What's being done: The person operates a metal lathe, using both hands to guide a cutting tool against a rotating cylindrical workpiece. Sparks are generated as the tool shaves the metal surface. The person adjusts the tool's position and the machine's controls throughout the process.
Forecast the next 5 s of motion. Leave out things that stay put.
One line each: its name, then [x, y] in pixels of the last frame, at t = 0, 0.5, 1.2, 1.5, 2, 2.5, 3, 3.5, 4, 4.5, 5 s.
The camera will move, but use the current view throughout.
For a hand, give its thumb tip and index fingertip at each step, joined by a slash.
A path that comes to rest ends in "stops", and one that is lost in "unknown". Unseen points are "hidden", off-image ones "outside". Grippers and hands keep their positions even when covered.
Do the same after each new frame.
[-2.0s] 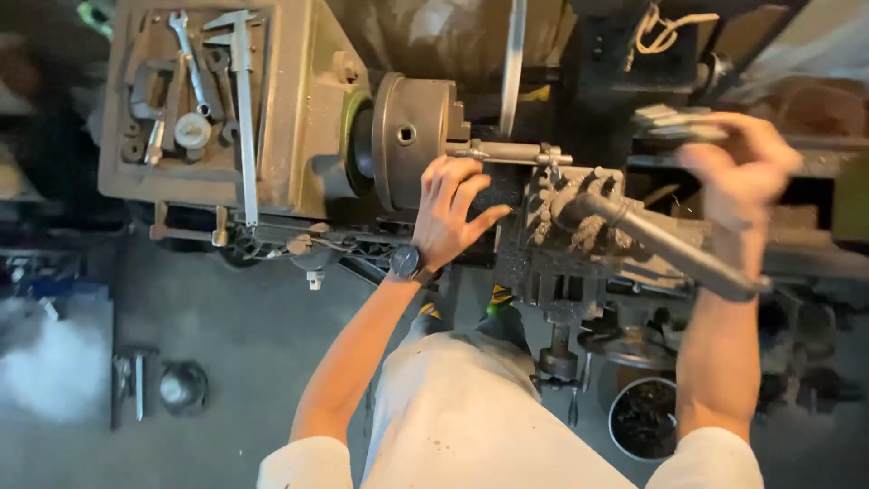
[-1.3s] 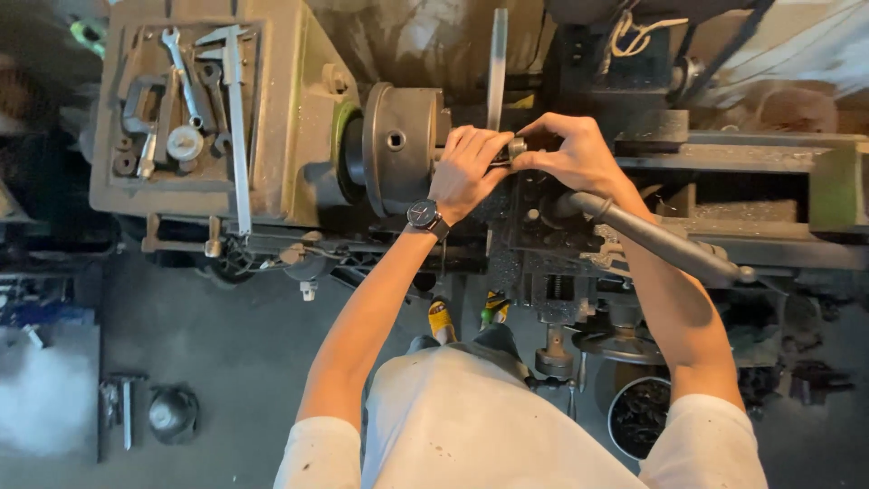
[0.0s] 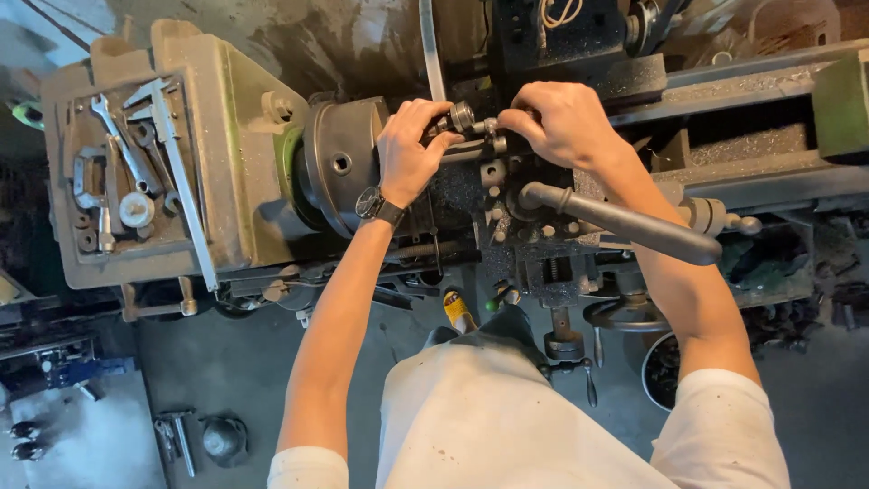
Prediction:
steel camshaft: [458, 121] [465, 126] [454, 133] [451, 133] [450, 134] [450, 133] [453, 135] [445, 133] [445, 133] [443, 130] [430, 128]
left hand: [462, 133]/[451, 111] [462, 139]/[458, 116] [420, 150]/[420, 133] [424, 141]/[422, 137] [423, 147]/[421, 124] [421, 144]/[420, 138] [510, 139]/[476, 140] [496, 138]/[481, 141] [499, 133]/[492, 135] [418, 147]/[416, 129] [412, 141]/[413, 125]
right hand: [503, 115]/[525, 119] [515, 124]/[518, 123] [502, 116]/[515, 136] [502, 116]/[511, 135] [500, 120]/[502, 132] [499, 119]/[503, 132] [500, 115]/[506, 128] [489, 128]/[497, 120] [495, 126]/[501, 115] [468, 146]/[458, 104] [459, 139]/[451, 106]

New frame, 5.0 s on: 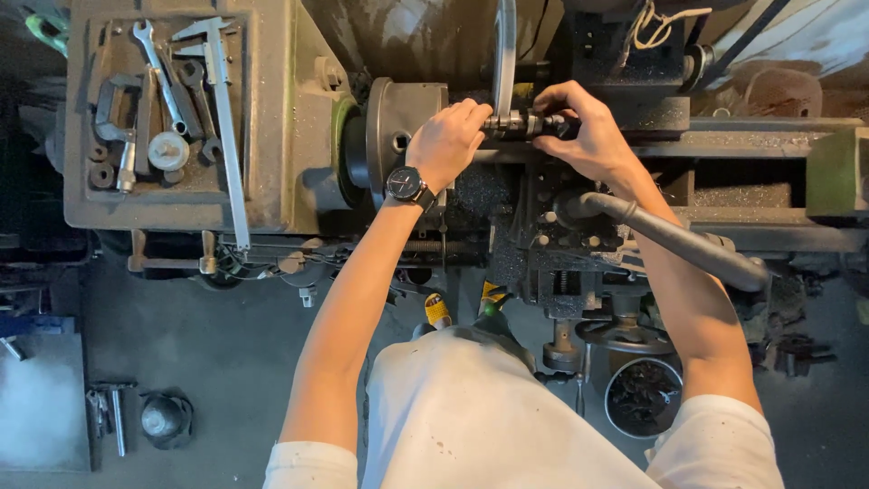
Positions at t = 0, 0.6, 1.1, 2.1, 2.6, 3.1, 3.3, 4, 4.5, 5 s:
steel camshaft: [505, 124] [507, 124] [518, 118] [523, 102] [517, 103] [513, 98] [516, 99] [517, 102] [526, 113] [520, 121]
left hand: [478, 134]/[486, 118] [483, 134]/[488, 119] [486, 126]/[488, 115] [490, 108]/[492, 99] [486, 109]/[488, 99] [484, 102]/[485, 97] [490, 107]/[492, 93] [281, 297]/[244, 296] [308, 283]/[298, 295] [451, 276]/[448, 273]
right hand: [536, 139]/[539, 105] [539, 139]/[538, 105] [554, 156]/[566, 84] [589, 355]/[582, 362] [657, 372]/[661, 370] [691, 347]/[698, 349] [781, 281]/[794, 277] [565, 119]/[560, 94] [578, 108]/[578, 97] [572, 131]/[571, 107]

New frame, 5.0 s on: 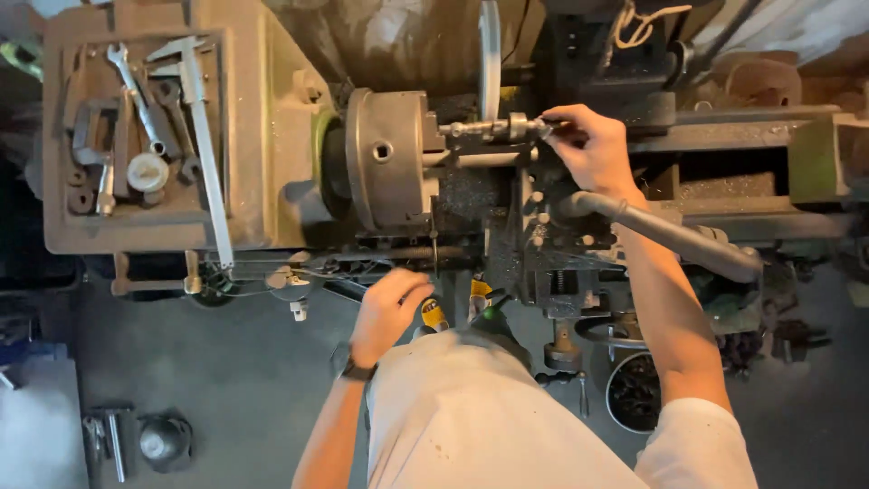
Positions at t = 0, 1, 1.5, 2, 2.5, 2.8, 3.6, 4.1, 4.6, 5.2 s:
steel camshaft: [497, 129] [496, 105] stops
left hand: [436, 287]/[433, 285] [470, 116]/[475, 98] [470, 112]/[472, 99] [469, 112]/[470, 101] [471, 115]/[471, 103] [472, 112]/[470, 105] [475, 111]/[470, 107] [473, 119]/[473, 98] [471, 116]/[471, 104] [473, 116]/[474, 94]
right hand: [549, 136]/[546, 114] [519, 120]/[521, 83] [519, 116]/[519, 80] [508, 124]/[512, 84] [504, 110]/[509, 91] [503, 106]/[504, 85] [507, 107]/[507, 82] [507, 116]/[508, 85] [506, 109]/[505, 90] [509, 115]/[510, 85]

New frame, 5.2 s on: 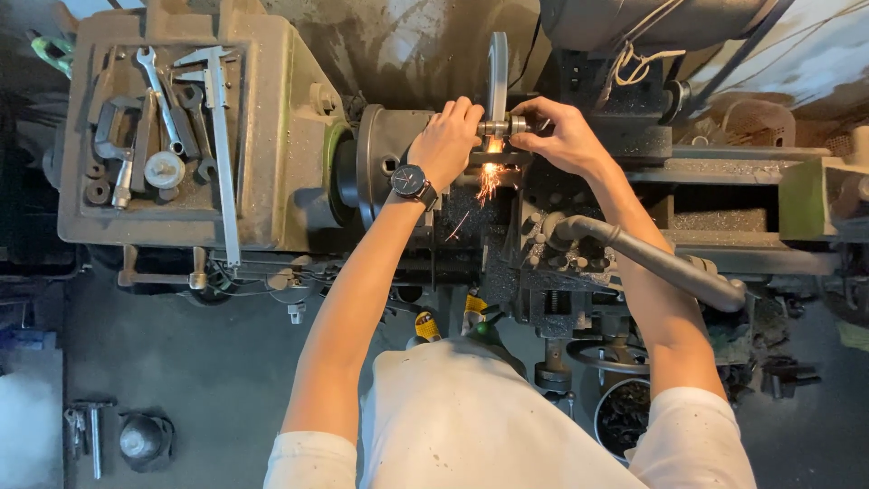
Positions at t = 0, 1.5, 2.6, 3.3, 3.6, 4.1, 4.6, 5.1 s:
right hand: [511, 139]/[514, 111] [513, 133]/[509, 121] [516, 121]/[510, 125] [509, 144]/[512, 111] [509, 136]/[511, 115] [506, 133]/[510, 117] [508, 138]/[512, 114] [510, 129]/[513, 113]

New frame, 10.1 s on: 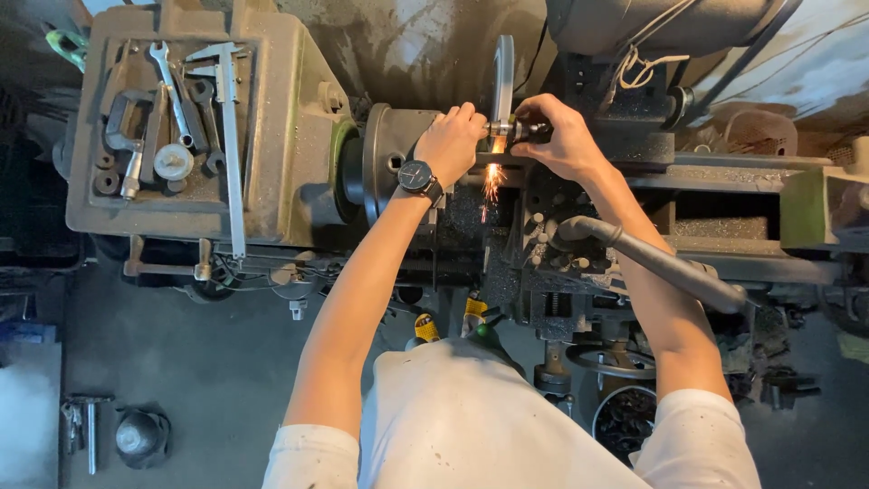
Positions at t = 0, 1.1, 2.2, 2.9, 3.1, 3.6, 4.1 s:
right hand: [513, 151]/[518, 109] [509, 132]/[514, 117] [515, 136]/[518, 108] [515, 140]/[514, 119] [515, 136]/[513, 118] [510, 132]/[515, 116] [514, 141]/[518, 109]

